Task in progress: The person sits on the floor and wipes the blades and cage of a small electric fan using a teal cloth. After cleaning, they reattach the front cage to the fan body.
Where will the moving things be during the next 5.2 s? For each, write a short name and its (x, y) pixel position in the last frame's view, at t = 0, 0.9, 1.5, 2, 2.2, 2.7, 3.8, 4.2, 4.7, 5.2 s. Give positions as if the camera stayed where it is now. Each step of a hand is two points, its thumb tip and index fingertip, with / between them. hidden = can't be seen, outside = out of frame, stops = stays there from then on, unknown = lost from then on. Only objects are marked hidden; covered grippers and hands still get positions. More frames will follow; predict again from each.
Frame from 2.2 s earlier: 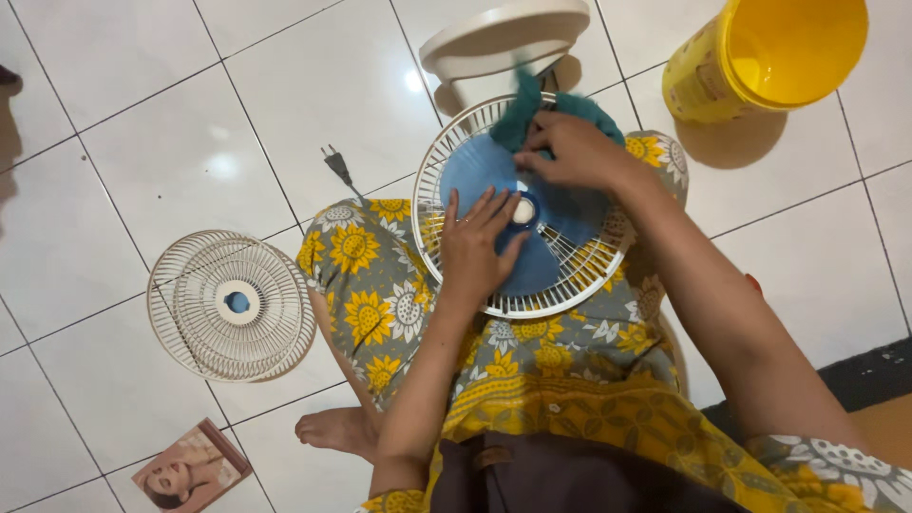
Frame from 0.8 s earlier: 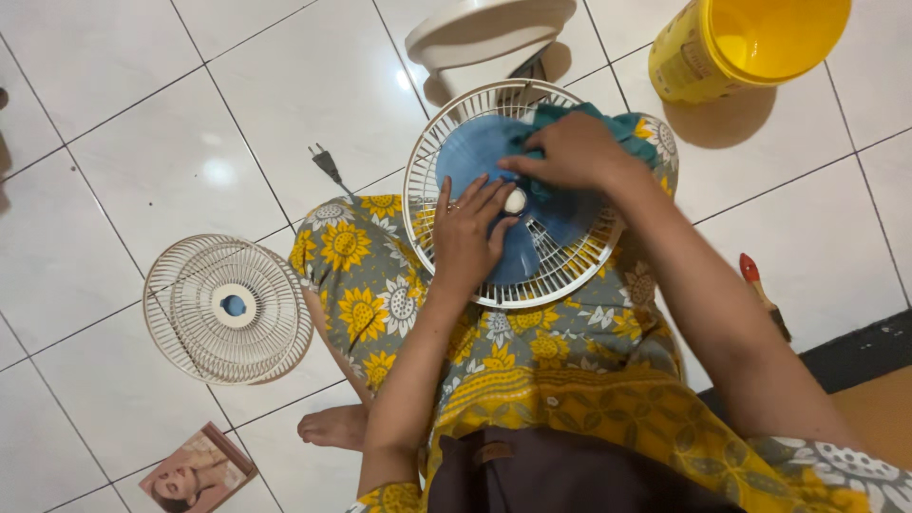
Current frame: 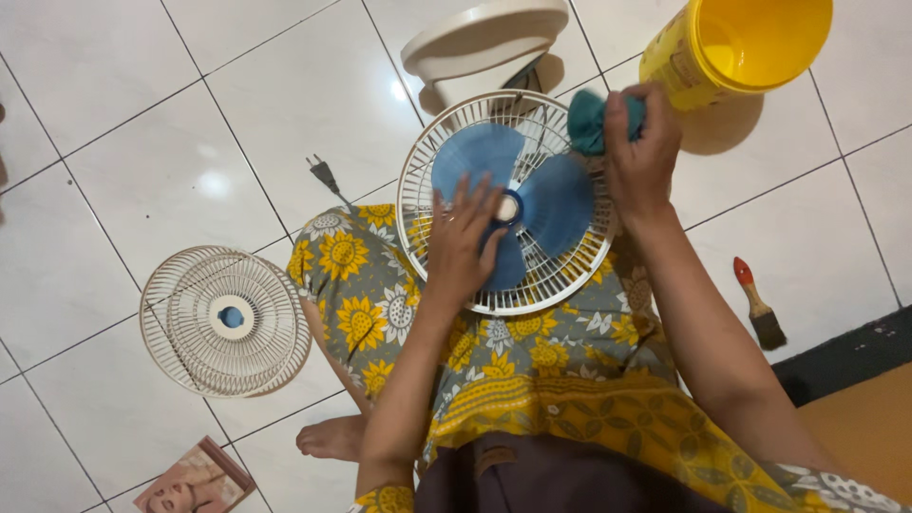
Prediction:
teal cloth: (598, 121) (480, 151) (519, 137) (481, 164) (510, 134) (476, 164) (619, 106) (601, 186) (594, 181) (598, 190)
left hand: (505, 229)/(503, 182) (533, 268)/(446, 212) (533, 271)/(449, 208) (527, 274)/(467, 221) (530, 276)/(454, 213) (530, 272)/(466, 213) (528, 258)/(457, 205) (513, 233)/(510, 207) stops
right hand: (611, 96)/(619, 104) (466, 194)/(458, 177) (482, 177)/(474, 160) (457, 202)/(448, 184) (466, 173)/(461, 154) (457, 205)/(445, 186) (615, 146)/(615, 116) (536, 226)/(532, 203) (549, 224)/(539, 201) (559, 244)/(546, 224)

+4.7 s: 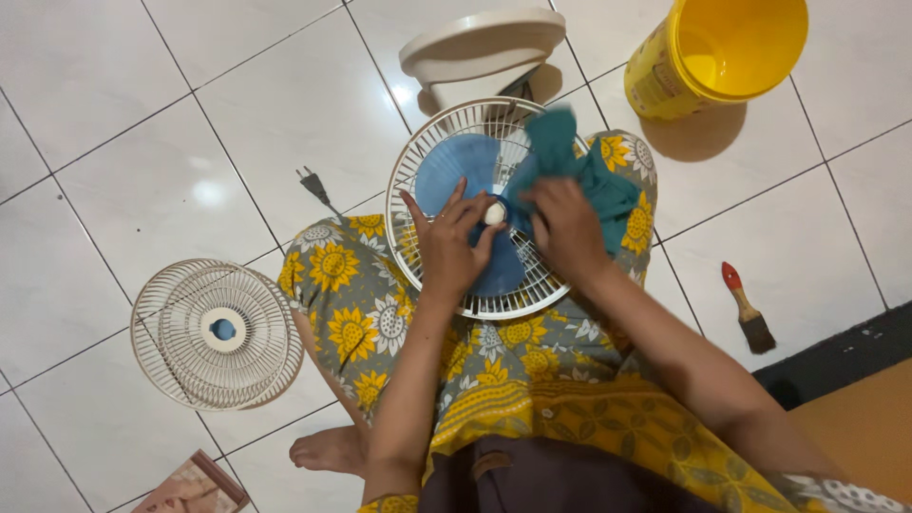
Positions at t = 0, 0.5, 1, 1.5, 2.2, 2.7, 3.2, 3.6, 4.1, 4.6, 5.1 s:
teal cloth: (577, 174) (582, 183) (592, 159) (602, 187) (581, 184) (582, 190) (586, 195) (594, 176) (552, 164) (582, 179) (569, 174)
left hand: (501, 223)/(492, 200) (501, 224)/(494, 198) (502, 224)/(495, 200) (508, 204)/(477, 214) (503, 214)/(482, 210) (502, 211)/(482, 209) (501, 208)/(481, 206) (494, 232)/(466, 213) (502, 221)/(489, 193) (495, 223)/(494, 197) (493, 222)/(483, 197)
right hand: (535, 217)/(525, 195) (545, 237)/(533, 218) (560, 206)/(552, 186) (600, 197)/(601, 172) (549, 223)/(532, 205) (553, 224)/(540, 208) (547, 237)/(538, 219) (588, 157)/(591, 138) (503, 178)/(517, 172) (539, 203)/(566, 184) (528, 167)/(532, 156)

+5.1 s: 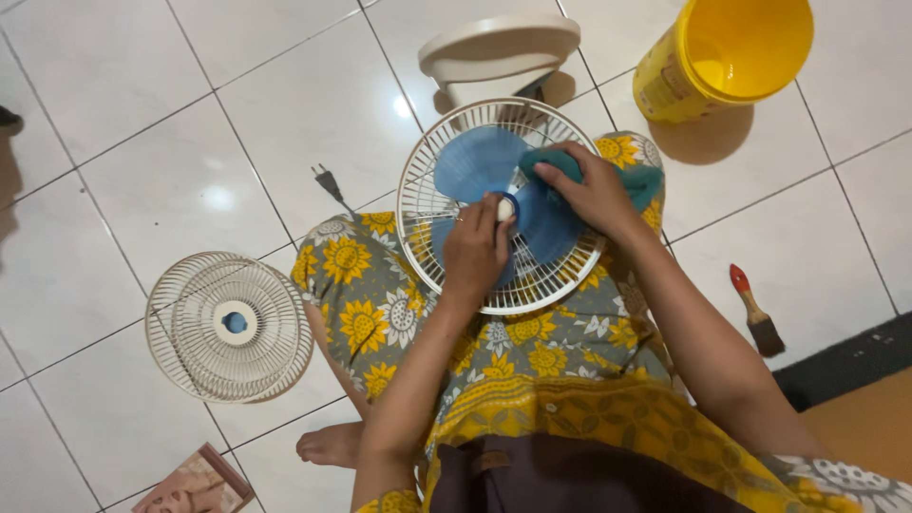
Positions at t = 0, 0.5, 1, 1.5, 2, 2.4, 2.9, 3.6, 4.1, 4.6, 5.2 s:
teal cloth: (584, 174) (605, 242) (640, 226) (537, 156) (527, 73) (547, 174) (572, 195) (580, 259) (634, 114) (537, 129) (586, 193)
left hand: (508, 219)/(499, 195) (507, 219)/(501, 195) (506, 218)/(501, 193) (501, 237)/(509, 206) (521, 220)/(510, 198) (524, 228)/(524, 203) (523, 235)/(531, 210) (506, 238)/(524, 195) (517, 229)/(520, 211) (519, 215)/(503, 196) (517, 214)/(507, 193)
right hand: (544, 166)/(548, 157) (584, 224)/(588, 208) (652, 171)/(637, 159) (491, 183)/(486, 171) (496, 129)/(484, 112) (487, 185)/(505, 165) (544, 146)/(553, 150) (619, 237)/(612, 220) (666, 120)/(670, 72) (498, 148)/(476, 127) (562, 131)/(557, 132)

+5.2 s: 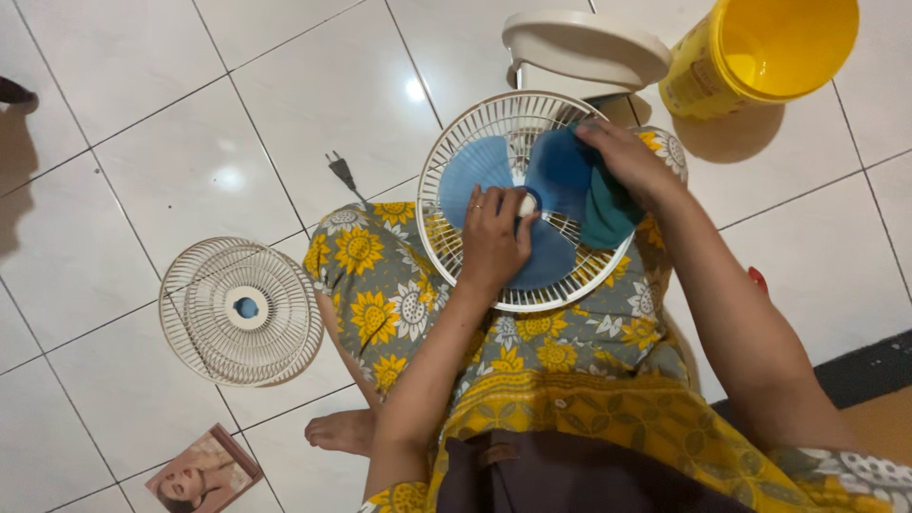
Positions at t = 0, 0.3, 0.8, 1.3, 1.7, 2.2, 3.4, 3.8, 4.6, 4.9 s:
teal cloth: (603, 192) (587, 216) (604, 265) (563, 151) (558, 154) (533, 166) (537, 134) (504, 134) (527, 142) (571, 115)
left hand: (533, 212)/(523, 191) (526, 210)/(518, 192) (525, 213)/(517, 189) (526, 214)/(525, 189) (527, 212)/(524, 190) (513, 235)/(544, 219) (518, 237)/(534, 233) (513, 239)/(532, 234) (519, 235)/(528, 233) (517, 220)/(532, 207)
right hand: (582, 129)/(576, 129) (608, 162)/(595, 157) (627, 234)/(617, 227) (567, 157)/(566, 140) (551, 174)/(545, 159) (535, 175)/(529, 155) (553, 136)/(553, 117) (496, 158)/(493, 143) (534, 165)/(541, 147) (598, 112)/(612, 73)

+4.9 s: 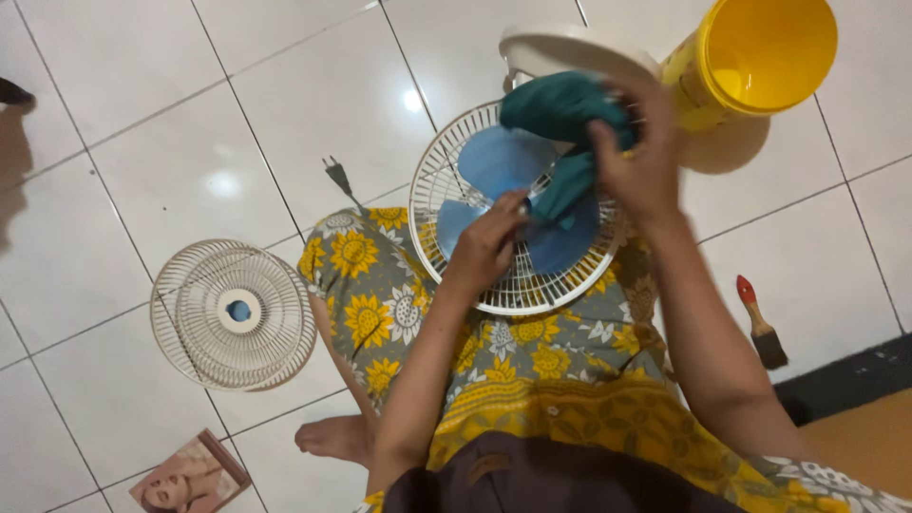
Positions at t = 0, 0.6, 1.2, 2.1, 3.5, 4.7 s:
teal cloth: (567, 131) (576, 222) (620, 165) (545, 151) (559, 207) (560, 284)
left hand: (512, 231)/(527, 218) (525, 227)/(525, 203) (510, 221)/(467, 187) (529, 221)/(480, 171) (517, 215)/(505, 196) (517, 227)/(504, 198)
right hand: (594, 129)/(607, 92) (537, 267)/(543, 254) (630, 135)/(633, 117) (499, 121)/(505, 113) (546, 229)/(537, 200) (554, 300)/(543, 284)

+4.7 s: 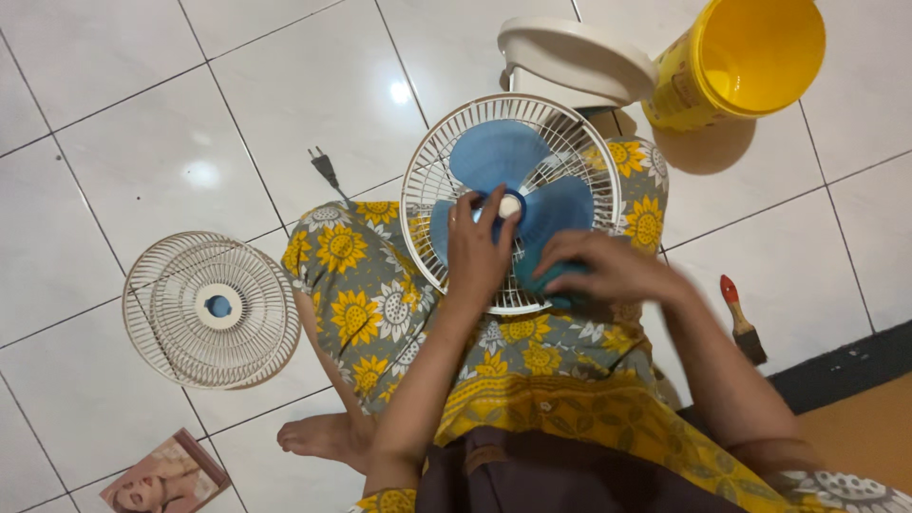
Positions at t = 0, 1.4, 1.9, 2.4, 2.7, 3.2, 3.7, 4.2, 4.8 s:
teal cloth: (559, 274) (540, 177) (514, 172) (537, 118) (596, 140) (554, 173) (536, 154) (518, 165) (537, 204)
left hand: (516, 214)/(503, 185) (516, 232)/(504, 195) (517, 231)/(506, 196) (491, 223)/(521, 185) (500, 215)/(515, 188) (510, 208)/(499, 185) (507, 208)/(500, 187) (506, 209)/(501, 187) (492, 228)/(512, 196)
right hand: (552, 289)/(541, 273) (512, 183)/(503, 169) (505, 184)/(492, 170) (523, 88)/(520, 65) (593, 111)/(600, 84) (557, 195)/(554, 177) (531, 174)/(525, 163) (515, 178)/(508, 162) (510, 182)/(506, 168)

